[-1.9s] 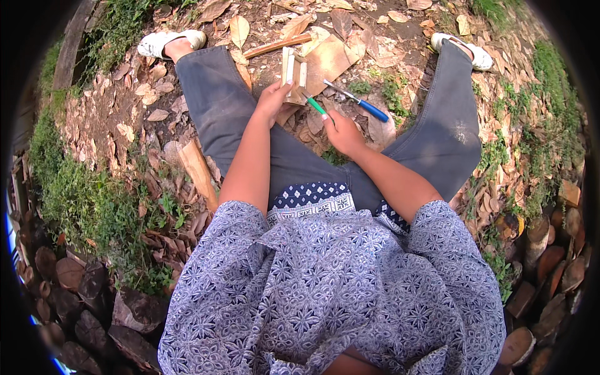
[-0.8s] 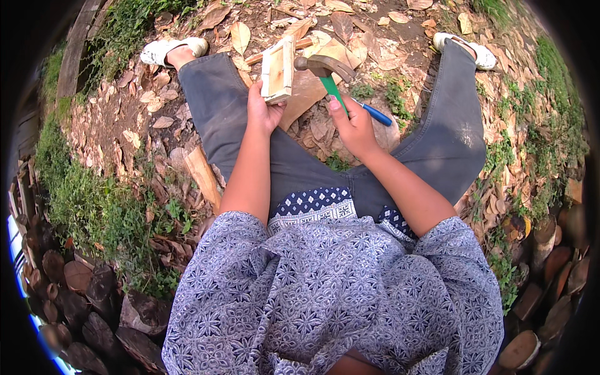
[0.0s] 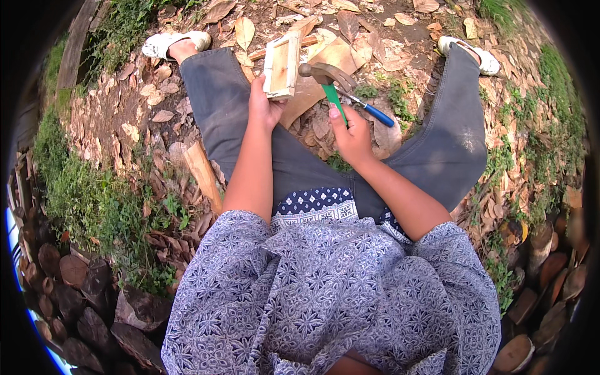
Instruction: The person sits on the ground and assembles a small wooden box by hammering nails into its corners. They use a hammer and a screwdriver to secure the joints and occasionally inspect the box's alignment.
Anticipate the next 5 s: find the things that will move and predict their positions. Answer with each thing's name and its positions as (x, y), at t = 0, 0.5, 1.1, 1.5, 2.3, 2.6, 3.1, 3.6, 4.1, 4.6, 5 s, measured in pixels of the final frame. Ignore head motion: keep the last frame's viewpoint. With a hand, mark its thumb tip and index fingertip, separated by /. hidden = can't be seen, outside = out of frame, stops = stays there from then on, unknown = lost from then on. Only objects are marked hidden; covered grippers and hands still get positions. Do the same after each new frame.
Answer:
small wooden box: (282, 67) (280, 69) (282, 68) (284, 64) (278, 60) (281, 58) (289, 63) (303, 70) (304, 68) (305, 69) (296, 67)
green-handled claw hammer: (336, 101) (326, 109) (327, 105) (330, 105) (358, 96) (356, 94) (359, 95) (348, 88) (364, 92) (372, 95) (369, 96)
left hand: (261, 75)/(276, 70) (262, 76)/(276, 71) (263, 76)/(276, 71) (263, 75)/(275, 67) (261, 73)/(257, 58) (267, 71)/(258, 56) (270, 72)/(268, 59) (281, 74)/(289, 66) (286, 74)/(284, 62) (300, 81)/(290, 64) (290, 80)/(274, 69)
right hand: (331, 110)/(331, 122) (322, 115)/(326, 124) (325, 111)/(327, 120) (328, 112)/(329, 124) (355, 92)/(345, 107) (349, 92)/(343, 104) (352, 91)/(347, 103) (346, 86)/(338, 100) (364, 83)/(354, 95) (370, 87)/(361, 97) (368, 89)/(359, 99)

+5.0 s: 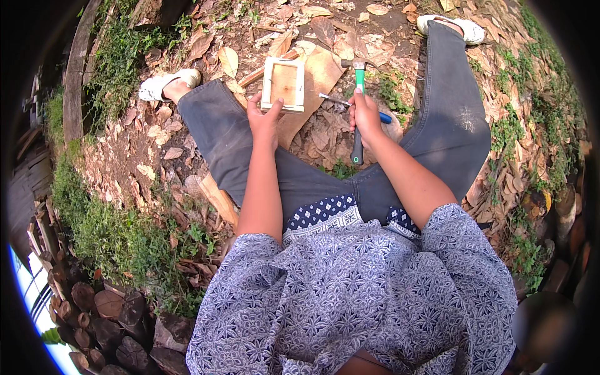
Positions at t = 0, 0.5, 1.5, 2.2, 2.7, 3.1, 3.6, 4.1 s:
small wooden box: (283, 85) (294, 89) (299, 91) (296, 95) (295, 97) (286, 84) (231, 62) (112, 5)
green-handled claw hammer: (359, 97) (358, 99) (310, 116) (351, 94) (352, 102) (360, 86) (478, 125) hidden
left hand: (280, 99)/(263, 91) (278, 98)/(270, 87) (288, 106)/(278, 96) (284, 102)/(276, 101) (305, 123)/(271, 103) (284, 107)/(290, 110) (266, 150)/(244, 71) (202, 111)/(84, 78)
right hand: (356, 91)/(350, 103) (356, 91)/(349, 105) (309, 126)/(309, 123) (345, 97)/(340, 100) (344, 101)/(345, 112) (346, 85)/(352, 98) (423, 168)/(429, 113) unknown

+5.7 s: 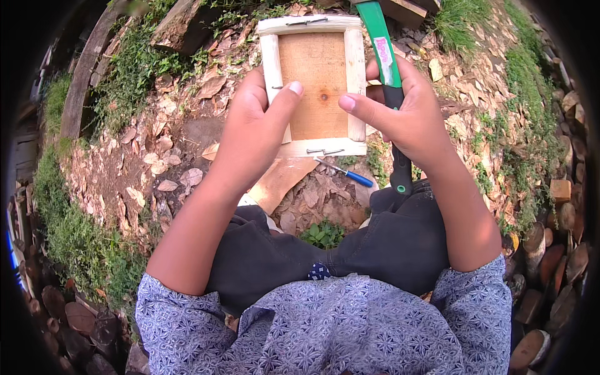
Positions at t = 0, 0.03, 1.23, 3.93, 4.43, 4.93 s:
small wooden box: (314, 86) (315, 85) (322, 68) (392, 30) (391, 36) (377, 34)
green-handled claw hammer: (391, 80) (390, 78) (434, 76) (440, 68) (433, 70) (426, 69)
left hand: (294, 79)/(298, 71) (297, 77)/(300, 69) (241, 35)/(275, 37) unknown
right hand: (339, 102)/(362, 79) (341, 102)/(362, 79) (404, 54)/(409, 65) (416, 36)/(412, 35) (407, 43)/(408, 44) (408, 39)/(403, 47)

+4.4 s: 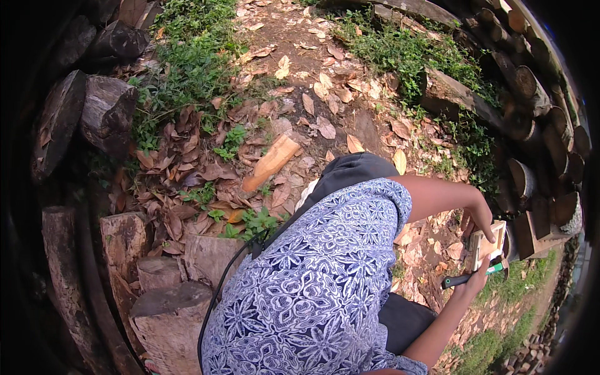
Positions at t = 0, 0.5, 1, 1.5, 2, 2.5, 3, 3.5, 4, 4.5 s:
left hand: (493, 243)/(477, 237) (483, 235)/(478, 226) (484, 235)/(477, 225) (487, 236)/(476, 229) (489, 231)/(477, 225) (486, 226)/(477, 220) (486, 226)/(481, 219) (491, 227)/(487, 223) (493, 222)/(492, 222) (492, 217)/(493, 218)

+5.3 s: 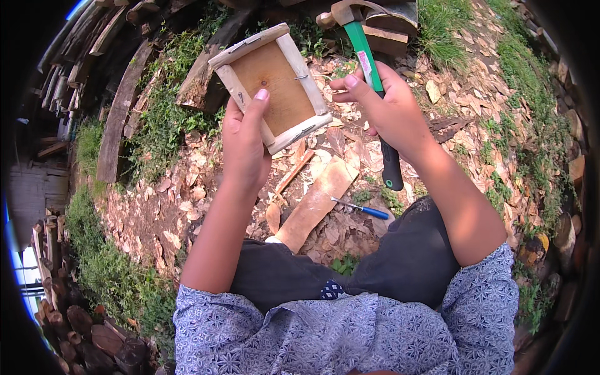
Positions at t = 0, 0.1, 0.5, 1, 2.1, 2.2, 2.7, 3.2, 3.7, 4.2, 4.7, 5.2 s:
small wooden box: (270, 88) (257, 96) (281, 119) (287, 117) (274, 110) (270, 105) (251, 93) (253, 89) (264, 88) (246, 88) stops
green-handled claw hammer: (374, 84) (368, 87) (355, 107) (348, 120) (355, 114) (348, 117) (335, 123) (323, 127) (326, 134) (325, 127) (339, 115) (347, 119)
left hand: (266, 92)/(262, 78) (252, 100)/(249, 87) (234, 111)/(281, 102) (219, 157)/(293, 116) (287, 149)/(308, 126) (288, 145)/(295, 117) (266, 123)/(261, 105) (273, 116)/(263, 97) (281, 118)/(268, 96) (269, 112)/(259, 91) (268, 119)/(256, 89) (268, 116)/(258, 94)
right hand: (347, 78)/(349, 83) (347, 86)/(343, 87) (323, 119)/(337, 116) (317, 127)/(331, 124) (321, 122)/(335, 120) (327, 125)/(329, 125) (329, 135)/(321, 110) (324, 136)/(316, 110) (321, 143)/(313, 117) (322, 144)/(315, 114) (328, 128)/(324, 97) (335, 139)/(329, 98)

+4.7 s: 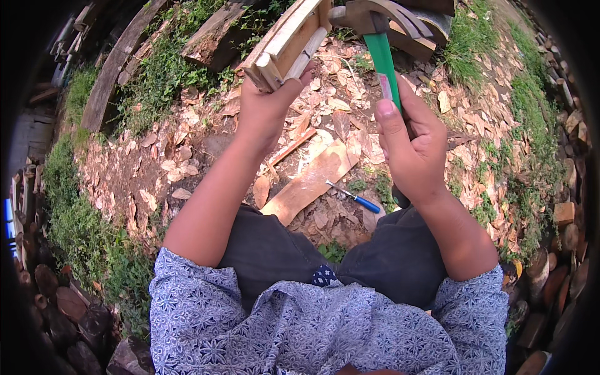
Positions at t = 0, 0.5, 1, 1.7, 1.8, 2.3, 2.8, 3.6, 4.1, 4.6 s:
small wooden box: (289, 41) (287, 41) (291, 40) (297, 40) (295, 40) (299, 48) (337, 68) (302, 62) (305, 60) (302, 55)
green-handled claw hammer: (389, 94) (407, 98) (395, 99) (421, 93) (412, 97) (372, 113) (426, 90) (378, 100) (381, 100) (347, 122)
left hand: (299, 80)/(293, 47) (301, 76)/(294, 51) (302, 78)/(297, 46) (299, 76)/(294, 48) (298, 73)/(293, 47) (306, 83)/(303, 58) (292, 78)/(332, 91) (251, 55)/(270, 45) (258, 52)/(277, 44) (230, 47)/(270, 26)
right hand: (378, 103)/(375, 72) (394, 114)/(389, 73) (382, 110)/(385, 72) (396, 108)/(395, 67) (399, 108)/(401, 69) (366, 118)/(364, 91) (412, 71)/(410, 67) (336, 99)/(364, 85) (342, 95)/(365, 83) (341, 119)/(332, 112)

